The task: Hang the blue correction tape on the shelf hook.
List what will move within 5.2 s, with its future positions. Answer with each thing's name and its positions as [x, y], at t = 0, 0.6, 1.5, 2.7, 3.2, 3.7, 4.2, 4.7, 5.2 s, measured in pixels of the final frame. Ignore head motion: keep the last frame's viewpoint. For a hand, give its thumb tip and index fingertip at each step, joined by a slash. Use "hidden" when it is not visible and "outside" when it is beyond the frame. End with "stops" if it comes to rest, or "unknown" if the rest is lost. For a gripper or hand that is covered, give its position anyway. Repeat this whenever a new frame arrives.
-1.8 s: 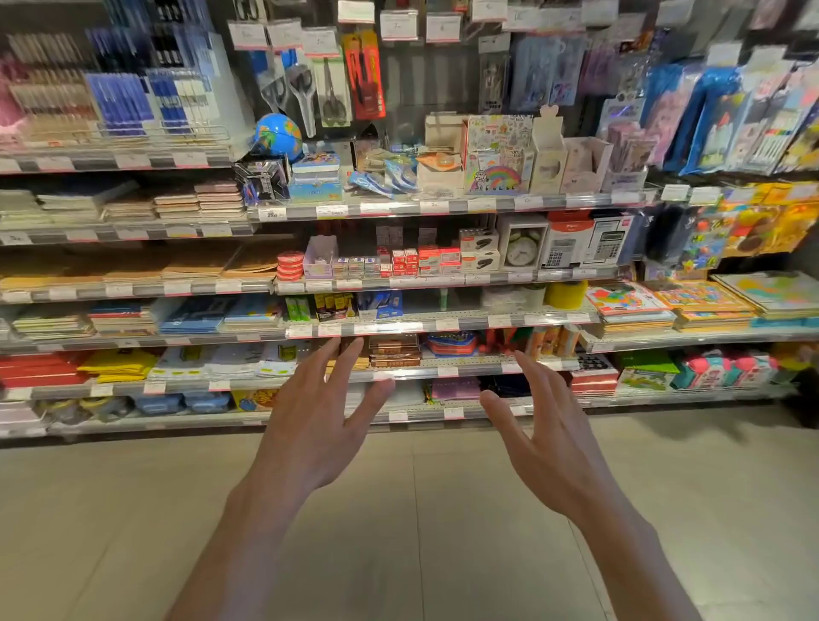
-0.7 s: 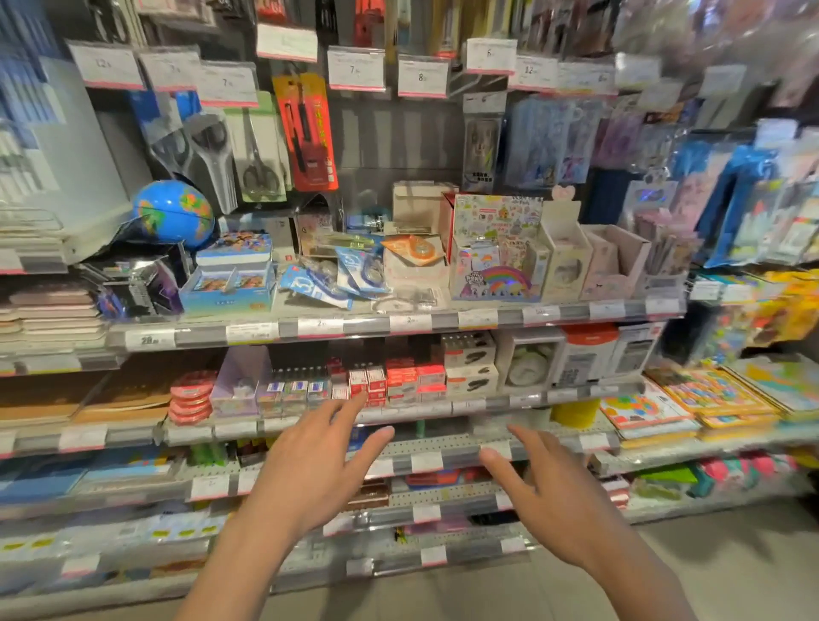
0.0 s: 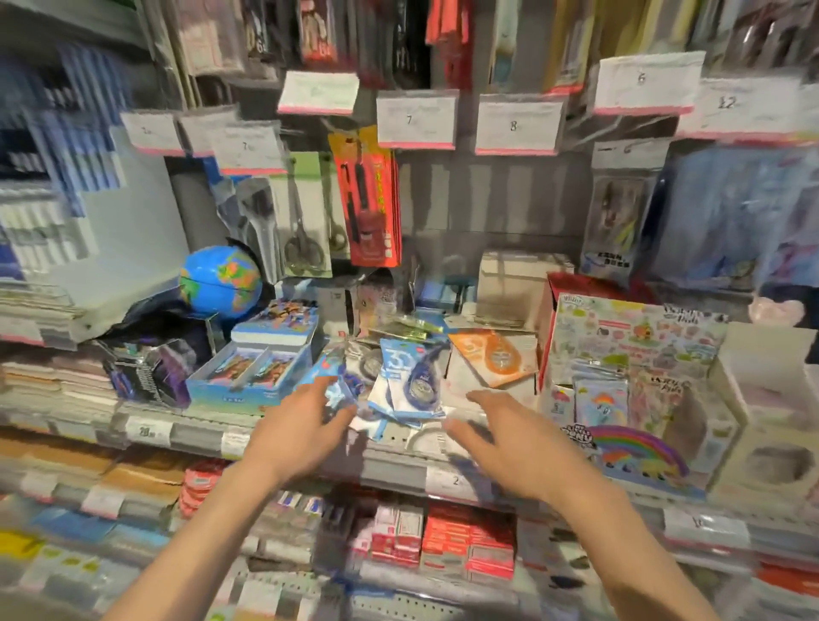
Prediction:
blue correction tape pack: [334, 382] [341, 396] [321, 323] [711, 236] [737, 213] [686, 196] [636, 183] [618, 190] [606, 193]
white 6.00 price tag: [648, 83] [648, 83] [648, 83] [648, 83] [663, 83] [652, 67] [651, 73] [642, 85] [642, 85]
left hand: [356, 403]/[334, 374] [316, 382]/[294, 359] [285, 308]/[285, 286] [676, 202]/[670, 168] [602, 136]/[638, 90] [605, 83]/[618, 60] [599, 96]/[615, 68] [573, 141]/[583, 110] [574, 202]/[570, 179]
right hand: [444, 420]/[466, 390] [366, 389]/[375, 367] [321, 354]/[336, 296] [719, 284]/[768, 218] [744, 256]/[809, 187] [687, 241]/[746, 170] [638, 225]/[695, 160] [614, 230]/[669, 169] [620, 225]/[649, 179]

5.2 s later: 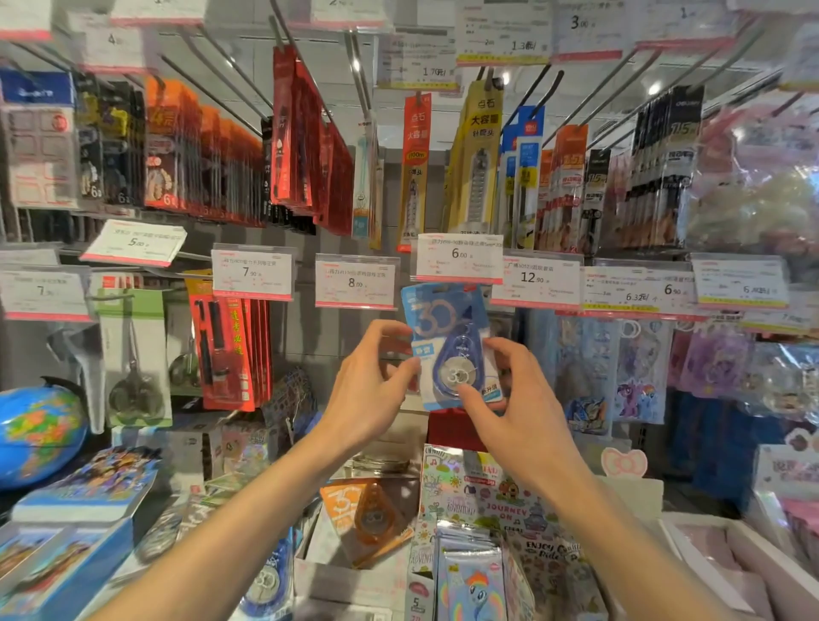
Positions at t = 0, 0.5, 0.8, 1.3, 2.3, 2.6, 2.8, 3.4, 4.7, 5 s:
blue correction tape pack: [450, 346] [441, 336] [440, 335] [414, 338] stops
blue correction tape pack: [266, 579] [266, 579] [266, 579] [266, 579] [256, 567] [250, 561] [246, 534] [378, 429] [470, 344] [461, 340]
left hand: [417, 357]/[412, 333] [419, 356]/[417, 316] [414, 361]/[415, 313] [367, 393]/[370, 359] [220, 541]/[232, 501] [222, 538]/[228, 497] [215, 517]/[221, 470] [341, 424]/[329, 375] [413, 260]/[418, 243] [412, 263]/[419, 244]
right hand: [459, 383]/[483, 337] [449, 372]/[469, 349] [446, 371]/[469, 333] [428, 406]/[452, 371] [217, 581]/[270, 533] [213, 577]/[260, 521] [209, 548]/[256, 490] [358, 465]/[385, 392] [470, 392]/[504, 314] [454, 385]/[492, 308]

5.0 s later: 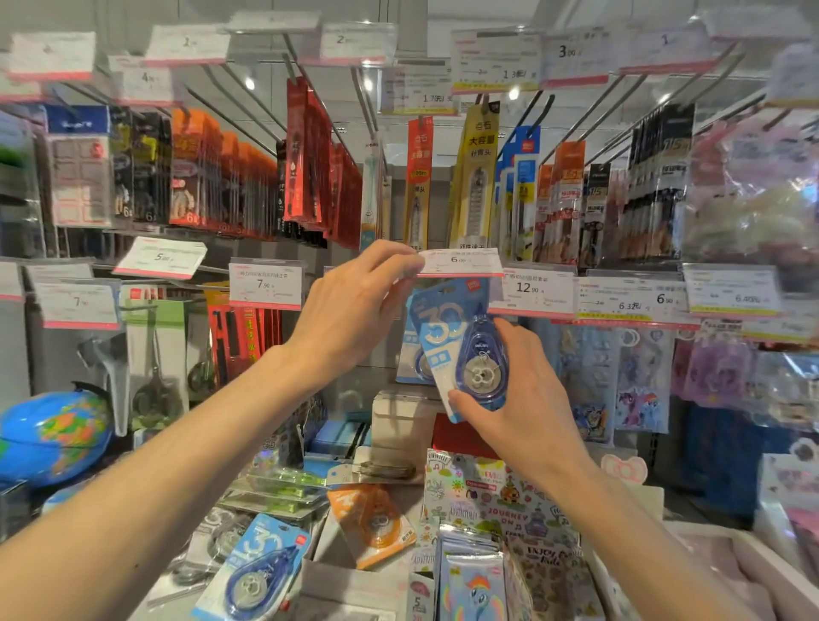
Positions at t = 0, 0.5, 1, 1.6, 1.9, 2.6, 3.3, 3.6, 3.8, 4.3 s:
blue correction tape pack: [461, 348] [453, 356] [441, 348] [435, 344] [429, 340] stops
blue correction tape pack: [253, 572] [253, 572] [253, 572] [253, 572] [253, 572] [265, 580] [250, 543] [293, 480] [351, 436] [467, 420]
left hand: [412, 275]/[419, 258] [403, 360]/[406, 339] [416, 367]/[415, 319] [398, 379]/[393, 341] [318, 418]/[320, 382] [214, 560]/[231, 532] [202, 542]/[219, 516] [250, 494]/[258, 465] [315, 455]/[317, 424] [429, 434]/[433, 404]
right hand: [452, 390]/[489, 318] [445, 393]/[481, 327] [450, 382]/[464, 338] [440, 393]/[461, 350] [407, 430]/[430, 382] [245, 578]/[265, 572] [232, 546]/[249, 511] [281, 489]/[293, 447] [354, 449]/[365, 399] [481, 434]/[495, 405]

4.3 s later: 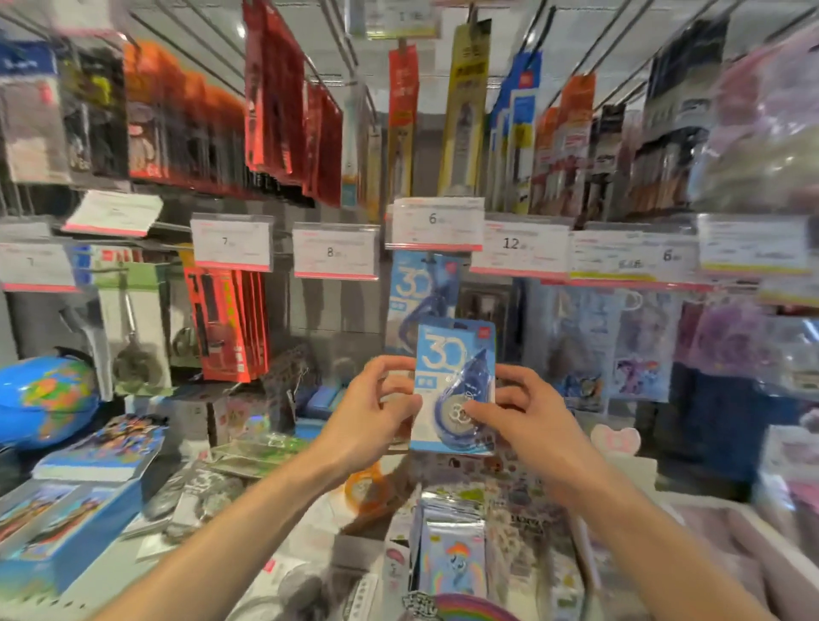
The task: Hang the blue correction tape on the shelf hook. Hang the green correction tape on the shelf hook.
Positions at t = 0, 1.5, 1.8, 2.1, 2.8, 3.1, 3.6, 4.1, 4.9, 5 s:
blue correction tape pack: [453, 387] [437, 315] [431, 320] [424, 316] [423, 312] stops
green correction tape pack: [260, 447] [260, 447] [260, 447] [260, 447] [260, 447] [260, 447] [260, 447] [260, 447] [243, 441] [234, 436]
left hand: [411, 401]/[415, 370] [381, 247]/[395, 216] [367, 269]/[372, 245] [379, 330]/[382, 298] [392, 333]/[389, 287] [390, 335]/[390, 295] [353, 364]/[358, 331] [205, 426]/[220, 408] [223, 433]/[234, 426] [208, 430]/[220, 413]
right hand: [464, 402]/[481, 372] [455, 332]/[470, 293] [449, 334]/[464, 298] [435, 331]/[464, 293] [430, 329]/[455, 279] [433, 331]/[445, 300] [411, 383]/[430, 344] [287, 426]/[298, 404] [263, 448]/[248, 438] [261, 446]/[246, 439]

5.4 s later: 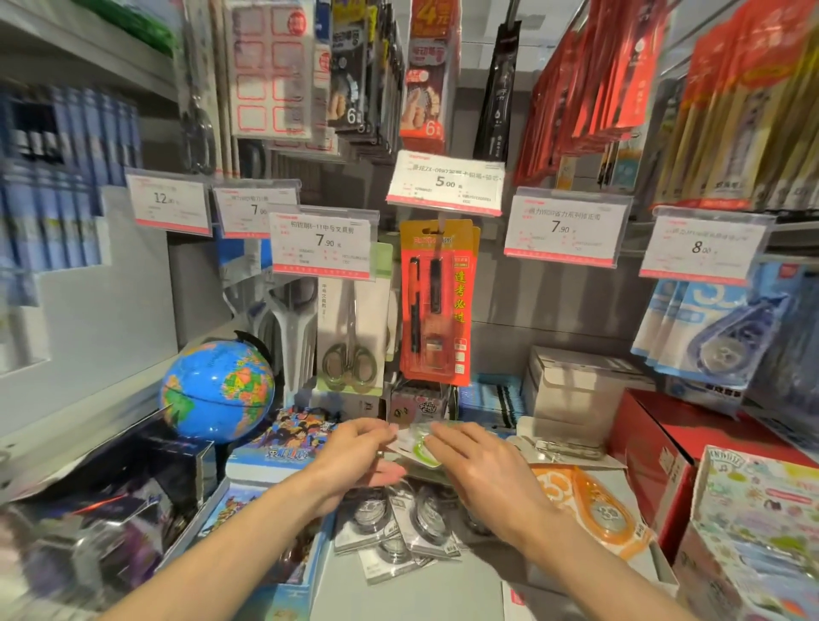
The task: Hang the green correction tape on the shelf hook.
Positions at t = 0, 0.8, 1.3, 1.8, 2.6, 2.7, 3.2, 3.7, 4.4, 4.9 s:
green correction tape pack: [417, 447] [450, 497] [549, 418] [604, 356] [571, 308] [567, 306] [546, 317] [535, 312] [529, 302] [522, 294]
white 7.90 price tag: [564, 228] [564, 228] [564, 228] [564, 228] [577, 197] [577, 197] [571, 221] stops
left hand: [396, 431]/[396, 429] [418, 450]/[436, 436] [483, 309]/[483, 294] [513, 233]/[522, 242] [524, 208]/[533, 221] [523, 212]/[534, 217] [504, 248]/[517, 232] [484, 314]/[491, 255] [477, 323]/[475, 306] [424, 450]/[414, 447]
right hand: [452, 494]/[431, 458] [462, 527]/[444, 425] [552, 446]/[578, 365] [596, 361]/[665, 310] [581, 296]/[634, 276] [575, 292]/[626, 275] [565, 306]/[591, 287] [563, 319]/[597, 278] [554, 331]/[579, 274] [489, 461]/[483, 449]

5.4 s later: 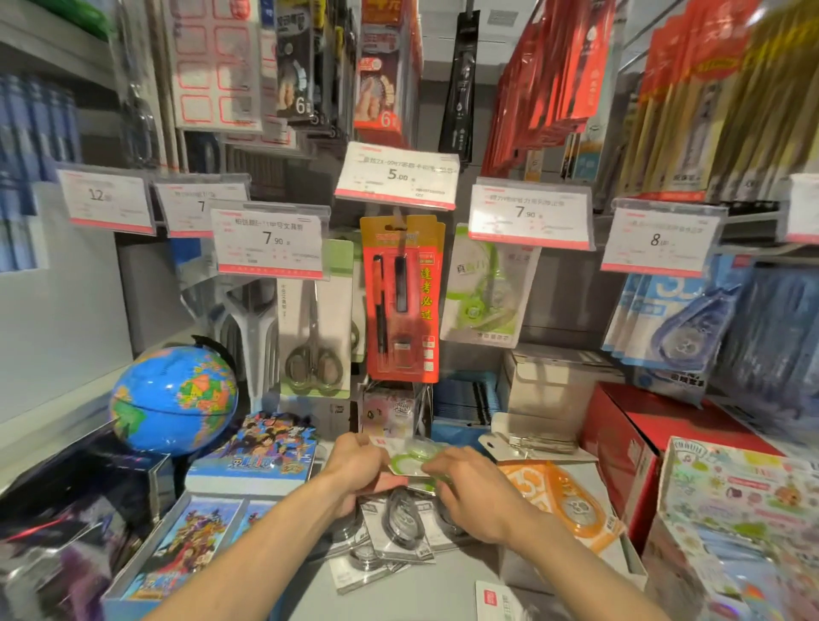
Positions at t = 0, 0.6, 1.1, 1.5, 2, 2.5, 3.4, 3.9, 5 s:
green correction tape pack: [409, 458] [378, 478] [481, 457] [544, 364] [535, 307] [516, 309] [492, 299] stops
green correction tape pack: [434, 480] [434, 480] [434, 480] [434, 480] [434, 480] [434, 480] [434, 480] [414, 475] [402, 452]
white 7.90 price tag: [530, 215] [530, 215] [530, 215] [530, 215] [539, 192] [526, 211] [522, 222] stops
left hand: [387, 468]/[383, 452] [318, 469]/[335, 424] [428, 405]/[442, 388] [472, 271]/[480, 254] [476, 251]/[502, 192] [465, 263]/[480, 209] [443, 362]/[440, 324] [380, 464]/[383, 465] [348, 436]/[352, 413]
right hand: [445, 482]/[428, 475] [382, 485]/[396, 413] [497, 469]/[506, 441] [563, 387]/[577, 361] [557, 329]/[577, 305] [533, 309]/[554, 291] [526, 331]/[553, 296] [433, 495]/[426, 460] [400, 471]/[421, 415]

